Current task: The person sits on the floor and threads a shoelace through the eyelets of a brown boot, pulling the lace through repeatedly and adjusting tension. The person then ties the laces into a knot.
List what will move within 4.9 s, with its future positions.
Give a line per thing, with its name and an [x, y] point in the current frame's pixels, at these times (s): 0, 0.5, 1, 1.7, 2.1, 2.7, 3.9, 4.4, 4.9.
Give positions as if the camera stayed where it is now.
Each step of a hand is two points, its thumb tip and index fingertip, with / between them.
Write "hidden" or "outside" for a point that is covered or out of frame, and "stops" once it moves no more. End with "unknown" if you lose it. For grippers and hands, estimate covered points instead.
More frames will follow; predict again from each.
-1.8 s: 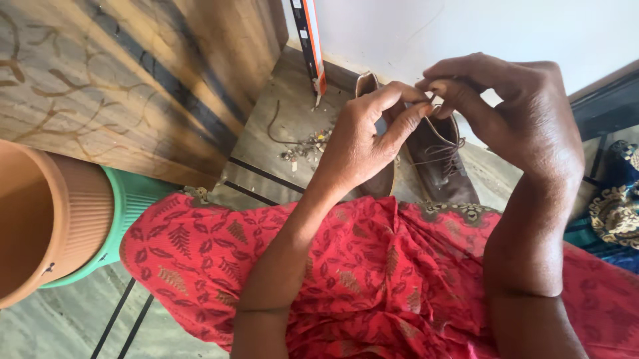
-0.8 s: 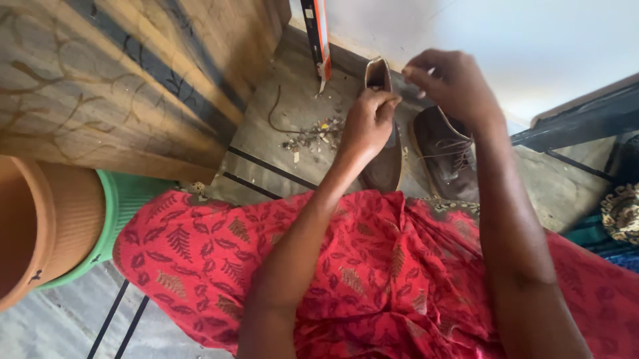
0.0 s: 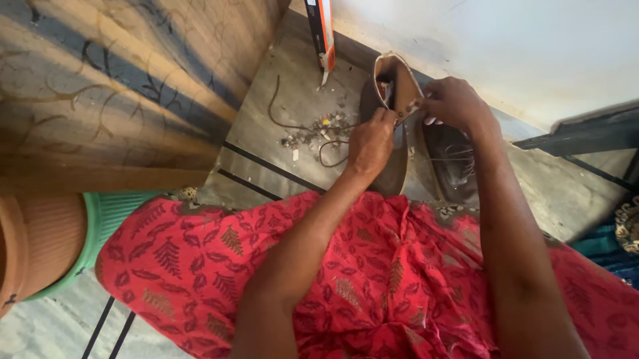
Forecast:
brown leather ankle boot: [396, 128] [396, 128] [397, 129] [390, 131] [380, 141] [385, 143] [373, 143] stops
brown shoelace: [333, 148] [334, 143] [334, 142] [336, 143] [401, 120] [462, 97] [491, 94] [504, 98] [494, 97]
left hand: [387, 125]/[391, 122] [390, 122]/[392, 121] [391, 122]/[391, 120] [386, 121]/[389, 121] [377, 131]/[379, 129] [378, 128]/[383, 129] [350, 127]/[349, 126] [337, 113]/[336, 113] [332, 118]/[332, 115]
right hand: [422, 102]/[423, 103] [428, 105]/[428, 105] [422, 112]/[417, 107] [403, 125]/[400, 126] [421, 110]/[417, 112] [582, 48]/[573, 51] outside outside outside

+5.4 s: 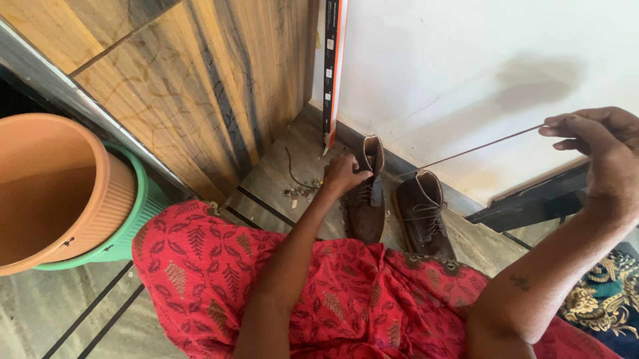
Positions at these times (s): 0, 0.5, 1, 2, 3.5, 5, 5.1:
brown shoelace: [449, 158] [435, 160] [405, 169] [359, 183] stops
left hand: [368, 176]/[354, 168] [369, 176]/[357, 172] [364, 176]/[356, 172] [352, 174]/[352, 170] stops
right hand: [575, 121]/[568, 121] [533, 119]/[522, 122] [439, 138]/[430, 143] [366, 170]/[363, 165] [362, 171]/[361, 168] [366, 175]/[360, 166] [365, 175]/[360, 165]

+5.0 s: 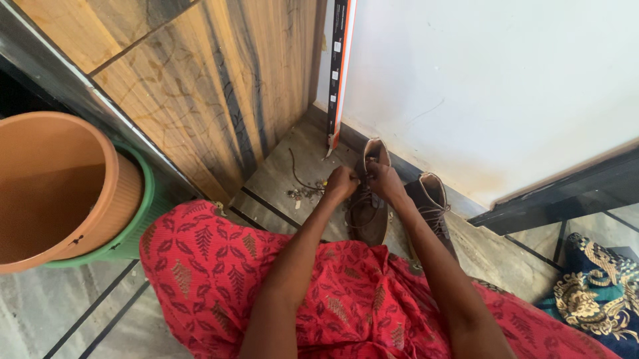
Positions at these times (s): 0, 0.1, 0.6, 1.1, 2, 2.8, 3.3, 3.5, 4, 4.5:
brown shoelace: [363, 183] [362, 184] [332, 151] [317, 137] [371, 164] [380, 176] [371, 187] [368, 186] [366, 183] [326, 149]
left hand: [358, 181]/[356, 178] [356, 179]/[355, 177] [309, 133]/[310, 133] [284, 110]/[286, 110] [377, 137]/[375, 137] [352, 175]/[352, 183] [344, 162]/[344, 164] [330, 145]/[332, 147] [279, 121]/[287, 114] [279, 96]/[285, 91]
right hand: [371, 178]/[364, 169] [370, 178]/[365, 168] [382, 175]/[377, 162] [381, 173]/[369, 163] [372, 157]/[370, 153] [411, 171]/[400, 166] [444, 165]/[436, 162] [470, 166]/[466, 168] [426, 159]/[423, 161] [379, 174]/[383, 175]

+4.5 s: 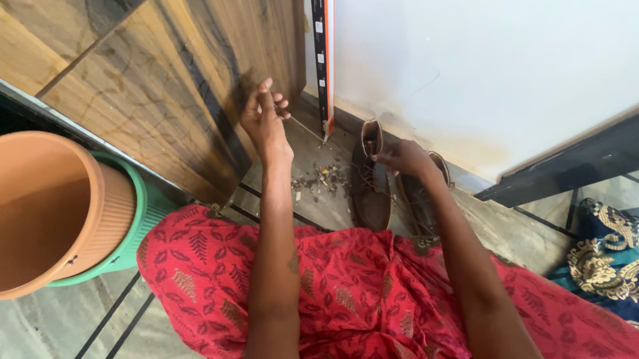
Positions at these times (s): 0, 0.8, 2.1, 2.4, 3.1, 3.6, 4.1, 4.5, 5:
brown leather ankle boot: [370, 177] [386, 178] [384, 175] stops
brown shoelace: [319, 139] [391, 182] [388, 189] stops
left hand: [264, 88]/[270, 82] [381, 157]/[381, 158] [375, 163]/[377, 160] [372, 164]/[374, 160] [371, 162]/[373, 160] stops
right hand: [377, 158]/[382, 158] [399, 153]/[406, 154] [396, 152]/[398, 152] [397, 153]/[398, 151] [398, 152]/[397, 151] [398, 152]/[397, 150] [397, 152]/[398, 150] [398, 151]/[399, 151] [395, 164]/[387, 158]

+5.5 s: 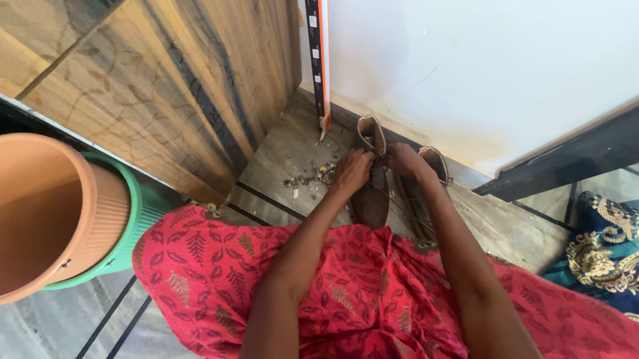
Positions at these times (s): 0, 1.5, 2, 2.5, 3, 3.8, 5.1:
brown shoelace: [380, 188] [434, 132] [448, 142] [439, 150] [437, 152] [438, 152] [448, 152]
left hand: [367, 161]/[371, 158] [349, 166]/[352, 158] [356, 168]/[360, 163] [359, 168]/[360, 163] [354, 167]/[359, 165] [354, 169]/[363, 165] [356, 150]/[356, 155]
right hand: [384, 162]/[384, 156] [531, 88]/[531, 86] [510, 115]/[509, 114] [484, 129]/[481, 131] [481, 130]/[479, 132] [480, 130]/[478, 133] [509, 133]/[507, 136]

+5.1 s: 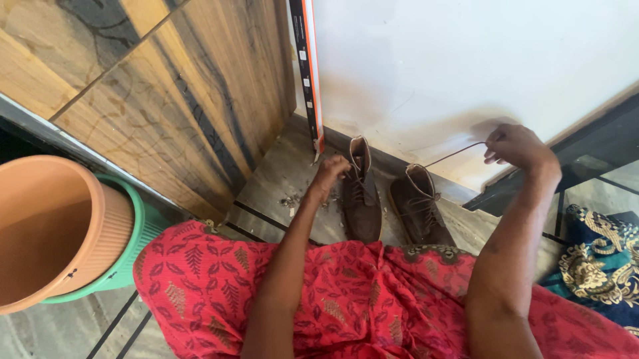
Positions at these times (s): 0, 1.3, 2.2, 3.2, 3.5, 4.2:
brown shoelace: [434, 163] [435, 162] [401, 152] [397, 162] [409, 163] [361, 185]
left hand: [347, 163]/[348, 168] [244, 130]/[260, 130] [345, 146]/[343, 139] [362, 174]/[368, 164] [364, 174]/[357, 170] [341, 172]/[338, 153]
right hand: [490, 142]/[488, 146] [534, 144]/[533, 146] [464, 108]/[460, 107] [416, 116]/[413, 118] [399, 130]/[391, 125] [362, 176]/[359, 175]

